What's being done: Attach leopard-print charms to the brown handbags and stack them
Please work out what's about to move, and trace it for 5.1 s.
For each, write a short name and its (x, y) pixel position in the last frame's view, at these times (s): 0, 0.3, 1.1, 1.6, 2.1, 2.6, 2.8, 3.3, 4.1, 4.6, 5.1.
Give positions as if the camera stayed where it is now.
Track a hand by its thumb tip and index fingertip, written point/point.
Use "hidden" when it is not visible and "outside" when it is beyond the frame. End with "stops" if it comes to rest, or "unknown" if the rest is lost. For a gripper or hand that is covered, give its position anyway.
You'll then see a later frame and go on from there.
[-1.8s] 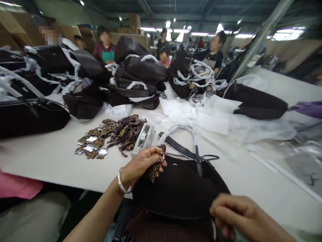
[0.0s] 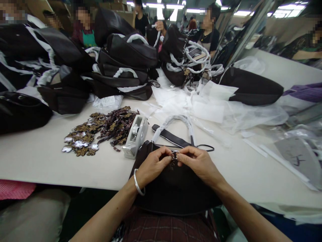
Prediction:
leopard-print charm with ring and chain: (174, 160) (174, 160) (207, 160) (243, 150) (210, 169) (203, 171) (201, 171) (200, 170) (195, 173) (189, 166) (181, 173)
dark brown handbag with wrapped handles: (175, 184) (175, 184) (175, 184) (175, 183) (172, 186) (169, 189) (168, 190) (168, 192) stops
left hand: (172, 157)/(174, 158) (172, 154)/(173, 158) (179, 157)/(179, 158) (193, 151)/(190, 153) (194, 152)/(191, 150) (194, 156)/(193, 155) (193, 157)/(192, 155) (193, 157)/(191, 156) (193, 156)/(191, 156) (192, 162)/(188, 160) (187, 170)/(188, 161)
right hand: (178, 154)/(178, 157) (175, 158)/(176, 157) (208, 142)/(207, 147) (264, 134)/(259, 141) (203, 153)/(203, 157) (201, 154)/(201, 156) (198, 154)/(197, 156) (199, 153)/(200, 156) (196, 163)/(194, 158) (188, 183)/(185, 173) (194, 165)/(191, 167)

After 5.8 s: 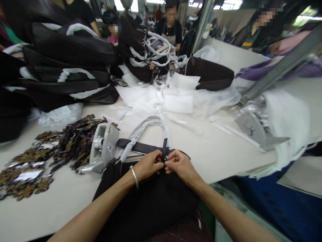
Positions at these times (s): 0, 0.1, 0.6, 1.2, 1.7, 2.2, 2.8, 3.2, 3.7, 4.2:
leopard-print charm with ring and chain: (162, 166) (161, 164) (162, 164) (160, 162) (160, 162) (160, 162) (155, 167) (158, 162) stops
dark brown handbag with wrapped handles: (148, 198) (144, 197) (148, 179) (153, 193) stops
left hand: (162, 164)/(162, 161) (164, 161)/(161, 161) (167, 159)/(164, 160) (193, 133)/(198, 123) (193, 130)/(193, 132) (198, 136)/(203, 129) (168, 148)/(169, 158) (178, 170)/(175, 183) (162, 167)/(163, 169) (158, 166)/(161, 167)
right hand: (165, 163)/(169, 160) (164, 164)/(169, 161) (200, 133)/(199, 130) (203, 137)/(200, 130) (223, 149)/(220, 148) (244, 153)/(244, 155) (180, 154)/(178, 152) (167, 165)/(167, 166) (189, 166)/(191, 166) (170, 169)/(169, 172)

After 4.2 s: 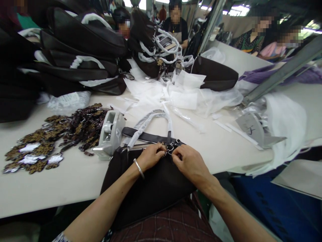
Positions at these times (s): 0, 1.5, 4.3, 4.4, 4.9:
leopard-print charm with ring and chain: (164, 150) (163, 154) (160, 160) stops
left hand: (164, 153)/(167, 154) (165, 146)/(166, 144) (168, 151)/(166, 155) (168, 149)/(165, 153) (170, 149)/(165, 152)
right hand: (176, 154)/(175, 157) (170, 148)/(168, 149) (167, 155)/(171, 158) (172, 155)/(174, 159) (174, 155)/(174, 161)

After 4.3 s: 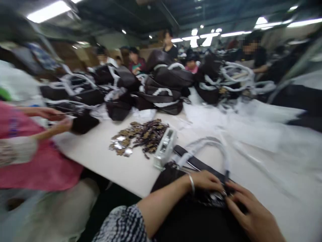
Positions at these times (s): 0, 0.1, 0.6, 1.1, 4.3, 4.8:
leopard-print charm with ring and chain: (210, 198) (214, 195) (218, 199) (216, 199) hidden hidden
left hand: (227, 195)/(223, 197) (227, 191)/(223, 194) (233, 193)/(222, 193) (233, 195)/(223, 195) (189, 166)/(183, 167) unknown
right hand: (228, 199)/(232, 206) (235, 203)/(237, 211) (237, 205)/(237, 213) (235, 204)/(233, 211) unknown

